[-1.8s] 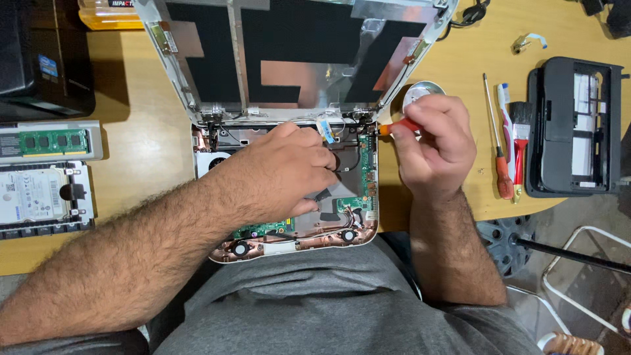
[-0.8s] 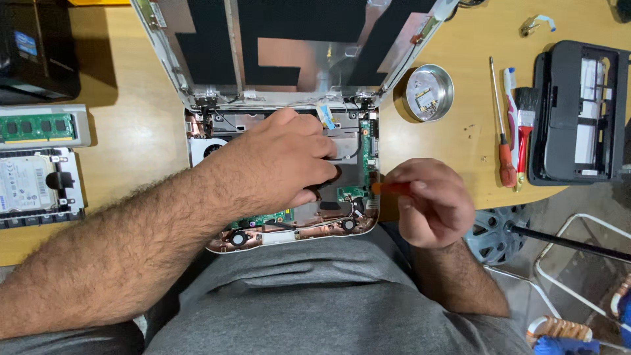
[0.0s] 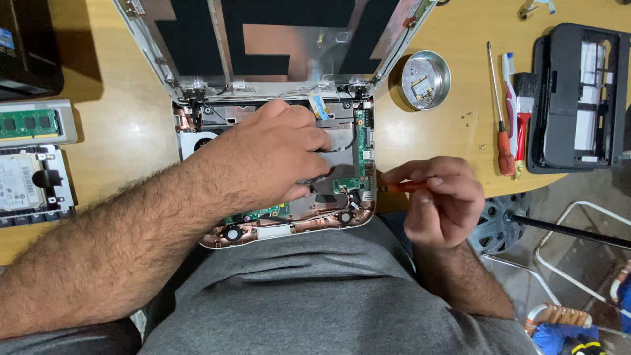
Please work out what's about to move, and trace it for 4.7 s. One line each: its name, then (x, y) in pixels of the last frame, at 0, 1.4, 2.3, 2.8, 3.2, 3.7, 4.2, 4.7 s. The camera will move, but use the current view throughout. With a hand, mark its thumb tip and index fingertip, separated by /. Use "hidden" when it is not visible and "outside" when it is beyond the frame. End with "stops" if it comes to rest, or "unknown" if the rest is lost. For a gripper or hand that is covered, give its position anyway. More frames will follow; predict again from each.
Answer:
small red and orange screwdriver: (403, 186) (405, 164) stops
left hand: (300, 193)/(317, 173) (333, 201)/(333, 177) (329, 195)/(334, 176) (331, 195)/(334, 175) (329, 195)/(334, 175) (329, 192)/(334, 174) (328, 192)/(330, 176) (325, 192)/(325, 174)
right hand: (424, 192)/(434, 184) (355, 202)/(361, 193) (353, 188)/(354, 189) (354, 195)/(353, 186) (353, 193)/(351, 185) (351, 194)/(350, 184) (353, 196)/(359, 192) (355, 190)/(362, 188)

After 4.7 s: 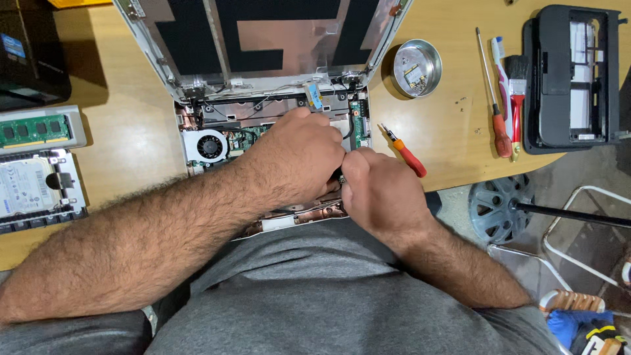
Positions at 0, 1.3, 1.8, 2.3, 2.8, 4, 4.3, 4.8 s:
right hand: (355, 179)/(362, 176) (355, 187)/(355, 175) (353, 182)/(352, 177) (349, 176)/(357, 180) (352, 177)/(359, 181) (347, 183)/(348, 184) (346, 181)/(347, 183) (339, 182)/(349, 186)

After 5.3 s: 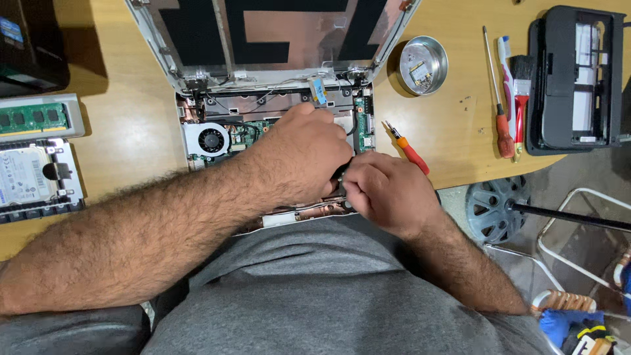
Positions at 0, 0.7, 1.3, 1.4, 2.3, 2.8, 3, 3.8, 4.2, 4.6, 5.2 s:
small red and orange screwdriver: (406, 148) (406, 148) (406, 148) (406, 148) (406, 148) (406, 148) (406, 148) (417, 178) (375, 188) (370, 187) (363, 191)
left hand: (334, 182)/(335, 162) (330, 208)/(326, 192) (326, 207)/(325, 196) (325, 207)/(327, 194) (326, 212)/(330, 198) (324, 212)/(332, 196) (324, 207)/(327, 199) (312, 181)/(319, 168) stops
right hand: (349, 181)/(348, 181) (363, 200)/(359, 190) (353, 214)/(361, 196) (354, 214)/(359, 196) (351, 210)/(351, 180) (360, 201)/(363, 191) (369, 193)/(366, 188) (410, 189)/(455, 169) (370, 199)/(393, 188) (365, 195)/(383, 188) (366, 209)/(367, 199)

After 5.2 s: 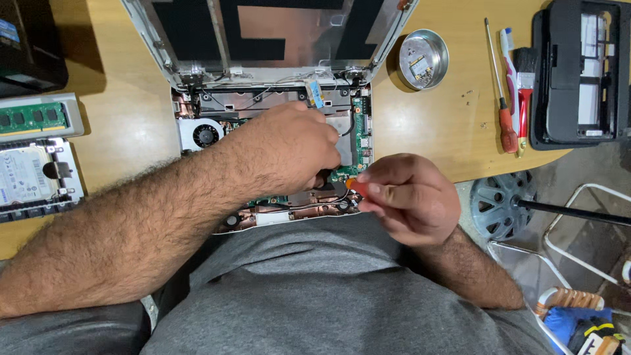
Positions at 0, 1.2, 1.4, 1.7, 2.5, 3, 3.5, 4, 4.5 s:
right hand: (364, 205)/(365, 195) (364, 201)/(373, 190) (375, 178)/(368, 175) (373, 186)/(372, 173) (375, 182)/(371, 174) (379, 186)/(368, 179) (364, 200)/(372, 194) (371, 186)/(368, 177) (373, 188)/(377, 166)

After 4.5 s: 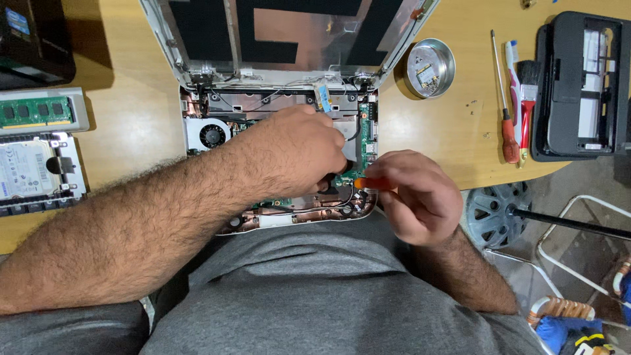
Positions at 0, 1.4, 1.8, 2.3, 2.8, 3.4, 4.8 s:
small red and orange screwdriver: (374, 182) (382, 188) (439, 183) (421, 188) (422, 181) (407, 187) (442, 152)
green L-shaped circuit board: (367, 146) (367, 146) (367, 146) (367, 146) (361, 150) (366, 146) (398, 165)
left hand: (327, 182)/(328, 169) (327, 186)/(331, 169) (343, 191)/(339, 169) (343, 192)/(335, 173) (331, 192)/(327, 172) (328, 182)/(323, 165) (347, 194)/(343, 177)
right hand: (380, 194)/(386, 174) (391, 198)/(395, 193) (457, 195)/(476, 184) (411, 182)/(406, 172) (408, 170)/(403, 160) (393, 180)/(386, 169) (429, 145)/(438, 118)

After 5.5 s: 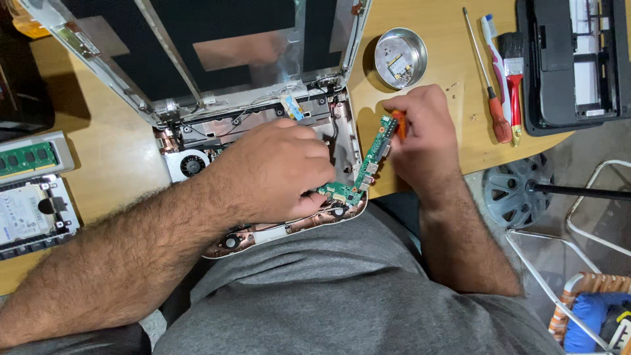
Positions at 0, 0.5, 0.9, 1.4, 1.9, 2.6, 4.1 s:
small red and orange screwdriver: (400, 126) (392, 140) stops
green L-shaped circuit board: (373, 162) (372, 163) (369, 164) (369, 164) (368, 163) (365, 164) (365, 126)
left hand: (323, 200)/(317, 179) (324, 199)/(316, 181) (322, 200)/(316, 181) (322, 199)/(316, 181) (322, 199)/(315, 183) (318, 203)/(313, 185) (327, 173)/(318, 164)
right hand: (399, 125)/(387, 104) (413, 116)/(399, 102) (390, 127)/(392, 109) (385, 130)/(387, 116) (386, 128)/(387, 121) (390, 118)/(379, 117) (335, 177)/(339, 171)

